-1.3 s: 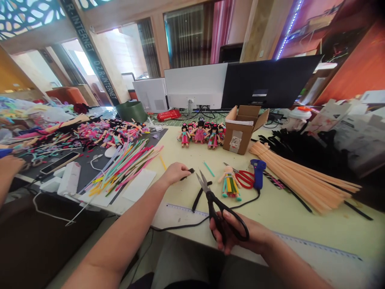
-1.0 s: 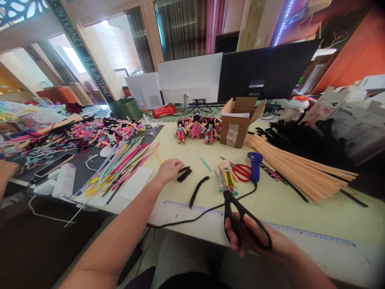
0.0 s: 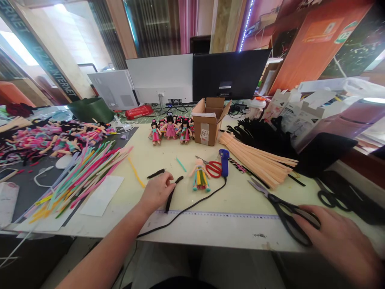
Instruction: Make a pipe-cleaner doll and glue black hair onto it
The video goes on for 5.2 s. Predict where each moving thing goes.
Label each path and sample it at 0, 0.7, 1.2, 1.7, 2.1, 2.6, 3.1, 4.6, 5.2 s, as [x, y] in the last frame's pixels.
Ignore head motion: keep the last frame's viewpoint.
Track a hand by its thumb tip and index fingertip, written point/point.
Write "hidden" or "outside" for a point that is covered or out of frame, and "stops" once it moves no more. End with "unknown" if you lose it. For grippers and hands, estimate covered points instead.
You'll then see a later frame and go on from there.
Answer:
hairless pipe-cleaner doll with striped skirt: [200, 175] [200, 175] [198, 171] [193, 171] [186, 159] [177, 152] [177, 152] [185, 160] [183, 160]
left hand: [175, 183]/[174, 182] [187, 158]/[181, 161] [203, 168]/[197, 170] [198, 169]/[193, 163] [189, 159]/[189, 156] [177, 154]/[177, 150] [176, 154]/[178, 151] [188, 163]/[186, 159] [185, 160]/[185, 157]
right hand: [290, 210]/[294, 207] [239, 207]/[238, 204] [224, 197]/[222, 198] [195, 163]/[194, 162] [194, 149]/[188, 150] unknown

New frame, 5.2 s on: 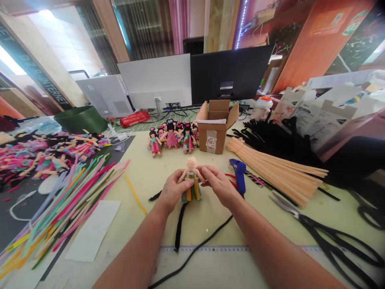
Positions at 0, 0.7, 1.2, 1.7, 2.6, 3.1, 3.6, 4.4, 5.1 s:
hairless pipe-cleaner doll with striped skirt: [191, 181] [161, 165] [157, 162] [158, 161] [174, 151] [171, 157] [166, 158] [178, 163] [187, 171]
blue hot glue gun: [239, 173] [239, 173] [239, 173] [239, 173] [239, 173] [239, 173] [239, 173] [247, 171] [227, 162]
long black pipe-cleaner piece: [180, 224] [180, 224] [180, 224] [180, 224] [186, 225] [197, 196] stops
left hand: [194, 180]/[193, 175] [161, 162]/[160, 159] [156, 161]/[156, 155] [156, 161]/[159, 154] [172, 146]/[175, 147] [167, 152]/[171, 152] [163, 153]/[167, 155] [174, 157]/[179, 156] [189, 170]/[188, 164]

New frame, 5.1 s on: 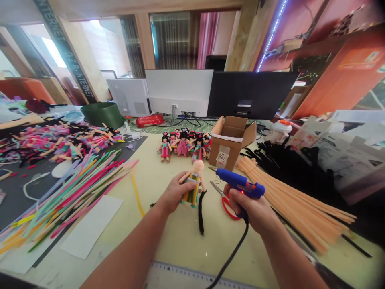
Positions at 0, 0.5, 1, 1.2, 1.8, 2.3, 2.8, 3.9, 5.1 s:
blue hot glue gun: [239, 184] [252, 179] [252, 181] [251, 183] [265, 183] [272, 183] [272, 183] [272, 183] [269, 185]
left hand: [197, 184]/[197, 177] [200, 187]/[198, 176] [201, 188]/[199, 178] [202, 188]/[200, 178] [204, 191]/[201, 179] [204, 192]/[201, 178] [205, 192]/[203, 179] [203, 192]/[202, 178] [203, 190]/[200, 177]
right hand: [228, 187]/[225, 190] [233, 191]/[232, 195] [231, 192]/[233, 197] [230, 193]/[232, 199] [236, 190]/[241, 202] [238, 189]/[243, 204] [238, 190]/[242, 202] [237, 191]/[239, 201] [235, 193]/[235, 198]

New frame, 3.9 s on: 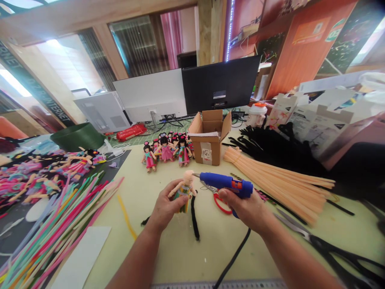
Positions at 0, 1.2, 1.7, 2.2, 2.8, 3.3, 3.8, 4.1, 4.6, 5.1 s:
hairless pipe-cleaner doll with striped skirt: [185, 192] [183, 191] [183, 191] [183, 190] [181, 188] [178, 189] [181, 190] [183, 191] [182, 190] [178, 186]
blue hot glue gun: [227, 183] [224, 185] [223, 185] [221, 186] [222, 185] [239, 173] [225, 185] [216, 192] [212, 195] [221, 186]
left hand: [188, 197]/[186, 182] [187, 195]/[185, 181] [187, 195]/[184, 181] [187, 194]/[184, 180] [184, 192]/[181, 179] [180, 191]/[180, 182] [185, 193]/[183, 180] [186, 193]/[184, 180] [186, 193]/[184, 180] [181, 189]/[178, 178]
right hand: [216, 189]/[222, 198] [214, 192]/[218, 196] [214, 191]/[220, 199] [213, 192]/[215, 198] [212, 191]/[223, 197] [229, 171]/[229, 183] unknown

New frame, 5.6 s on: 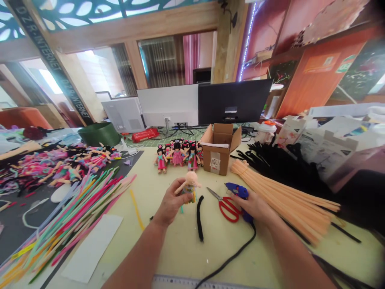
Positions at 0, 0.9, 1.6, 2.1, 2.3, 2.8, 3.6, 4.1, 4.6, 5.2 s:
hairless pipe-cleaner doll with striped skirt: [188, 188] [155, 175] [133, 175] [178, 187] [179, 188] [184, 227] [182, 230] stops
short black pipe-cleaner piece: [155, 215] [155, 215] [165, 197] [197, 188] [209, 188] [205, 192] [198, 225] [192, 220] [227, 253] [235, 261]
left hand: [193, 195]/[190, 182] [156, 177]/[157, 170] [132, 171]/[140, 165] [175, 183]/[181, 180] [179, 188]/[181, 185] [188, 219]/[181, 207] [188, 205]/[187, 201] [181, 202]/[180, 198] [216, 224]/[213, 218] [238, 251]/[228, 248]
right hand: [231, 194]/[234, 200] [175, 212]/[170, 215] [170, 199]/[170, 200] [200, 194]/[199, 187] [208, 192]/[205, 183] [204, 197]/[200, 190] [200, 215]/[192, 223] [220, 248]/[224, 256] outside [237, 268]/[238, 270]

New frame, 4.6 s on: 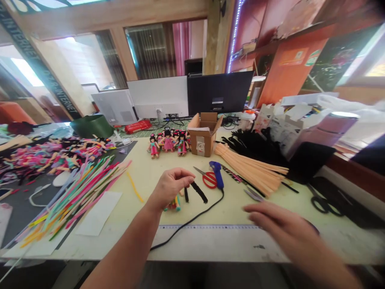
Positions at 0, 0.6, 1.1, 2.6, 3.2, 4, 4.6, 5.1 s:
short black pipe-cleaner piece: [199, 191] [204, 196] [204, 198] [201, 203] [199, 200] [220, 170] [221, 169] [206, 177]
left hand: [194, 178]/[193, 177] [207, 192]/[203, 193] [206, 190]/[201, 192] [199, 192]/[199, 188] [168, 183]/[166, 189] [211, 119]/[211, 117] [221, 160]/[218, 163] [205, 164]/[200, 167]
right hand: [255, 219]/[251, 213] [208, 204]/[209, 206] [208, 208]/[214, 216] [204, 208]/[205, 210] [203, 208]/[204, 210] [221, 177]/[220, 182] [221, 174]/[219, 178] [208, 185]/[209, 188]

